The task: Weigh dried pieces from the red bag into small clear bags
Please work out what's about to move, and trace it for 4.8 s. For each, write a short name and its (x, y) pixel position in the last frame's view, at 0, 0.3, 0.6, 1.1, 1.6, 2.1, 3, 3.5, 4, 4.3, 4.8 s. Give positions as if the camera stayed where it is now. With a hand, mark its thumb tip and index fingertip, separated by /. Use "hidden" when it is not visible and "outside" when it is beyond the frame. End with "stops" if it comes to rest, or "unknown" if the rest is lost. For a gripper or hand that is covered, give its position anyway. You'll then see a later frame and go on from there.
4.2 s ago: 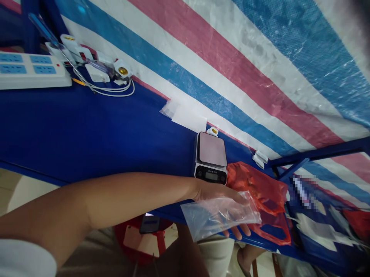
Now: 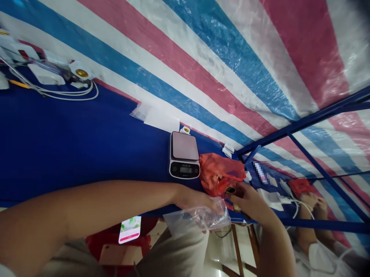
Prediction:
small clear zip bag: (198, 219) (199, 218) (199, 217) (198, 214) (199, 206) (208, 154) (191, 147) (191, 147) (189, 145) (167, 112) (154, 106)
red plastic bag: (220, 174) (229, 179) stops
handful of dried pieces: (232, 194) (231, 204) (240, 208) (217, 197) (199, 214) (203, 155) (188, 146) (188, 146) (188, 144) (171, 113) (154, 114)
left hand: (222, 217)/(221, 225) (222, 222)/(224, 216) (219, 222)/(226, 214) (215, 205)/(227, 216) (218, 178)/(224, 203) (191, 126)/(193, 132) (168, 123)/(164, 126) (169, 123)/(153, 127) (178, 135)/(172, 134) (157, 102)/(159, 105) (142, 86)/(150, 90)
right hand: (226, 196)/(226, 192) (226, 209)/(228, 206) (229, 192)/(228, 194) (224, 180)/(221, 178) (221, 196)/(222, 209) (235, 155)/(227, 158) (207, 182)/(202, 182) (208, 179)/(204, 180) (204, 144)/(204, 139) (193, 116)/(195, 112) (152, 127)/(167, 113)

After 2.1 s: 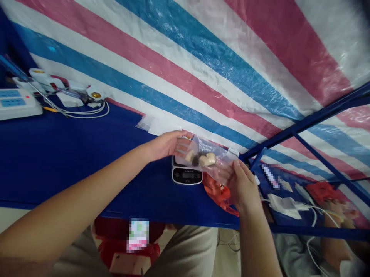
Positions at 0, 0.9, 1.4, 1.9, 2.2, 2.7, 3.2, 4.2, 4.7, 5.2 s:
small clear zip bag: (206, 158) (191, 152) (191, 152) (190, 151) (167, 122) (156, 118) (152, 122) (141, 115) (152, 115) (161, 117)
handful of dried pieces: (202, 159) (189, 151) (189, 151) (188, 150) (170, 123) (156, 125) (152, 133) (144, 126) (160, 132) (165, 127)
left hand: (187, 133)/(192, 139) (169, 131)/(166, 135) (170, 131)/(155, 136) (178, 142)/(173, 141) (157, 114)/(160, 116) (143, 102)/(151, 104) (138, 103)/(143, 105) (145, 117)/(144, 115) (155, 120)/(155, 118) (172, 127)/(169, 122)
right hand: (232, 158)/(226, 162) (208, 187)/(205, 187) (210, 184)/(207, 185) (204, 149)/(204, 144) (189, 124)/(192, 119) (153, 137)/(167, 122) (145, 136)/(159, 127) (155, 142)/(161, 138) (161, 131)/(167, 129) (174, 128)/(179, 130)

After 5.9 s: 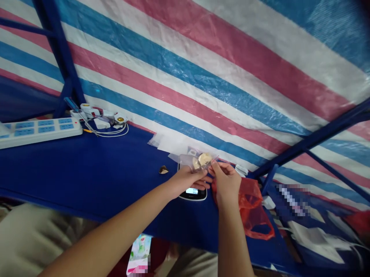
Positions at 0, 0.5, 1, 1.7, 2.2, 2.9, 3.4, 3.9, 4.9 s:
small clear zip bag: (195, 161) (198, 172) (195, 171) (195, 171) (195, 171) (195, 171) (194, 171) (139, 148) (98, 122)
red plastic bag: (250, 205) (250, 205) (250, 205) (250, 205) (250, 205) (238, 202) (239, 199) stops
handful of dried pieces: (201, 161) (192, 169) (190, 170) (190, 170) (190, 170) (190, 170) (190, 170) (138, 156) (98, 130)
left hand: (210, 171)/(210, 174) (221, 184)/(220, 194) (143, 187)/(141, 182) (168, 173)/(169, 164) (210, 261)/(220, 226) (152, 188)/(150, 181) (151, 189)/(152, 188) (147, 196)/(150, 198) unknown
right hand: (212, 160)/(214, 163) (219, 177)/(215, 178) (224, 199)/(219, 207) (220, 200)/(228, 221) (213, 231)/(205, 220) (257, 189)/(252, 188) (213, 173)/(221, 170) (134, 125)/(129, 127) unknown

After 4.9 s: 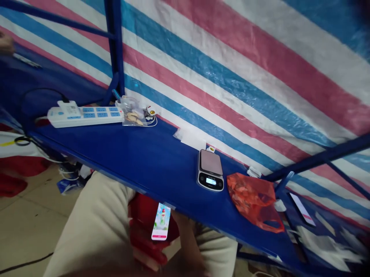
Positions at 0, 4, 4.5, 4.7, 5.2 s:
small clear zip bag: hidden (206, 239) (211, 240) stops

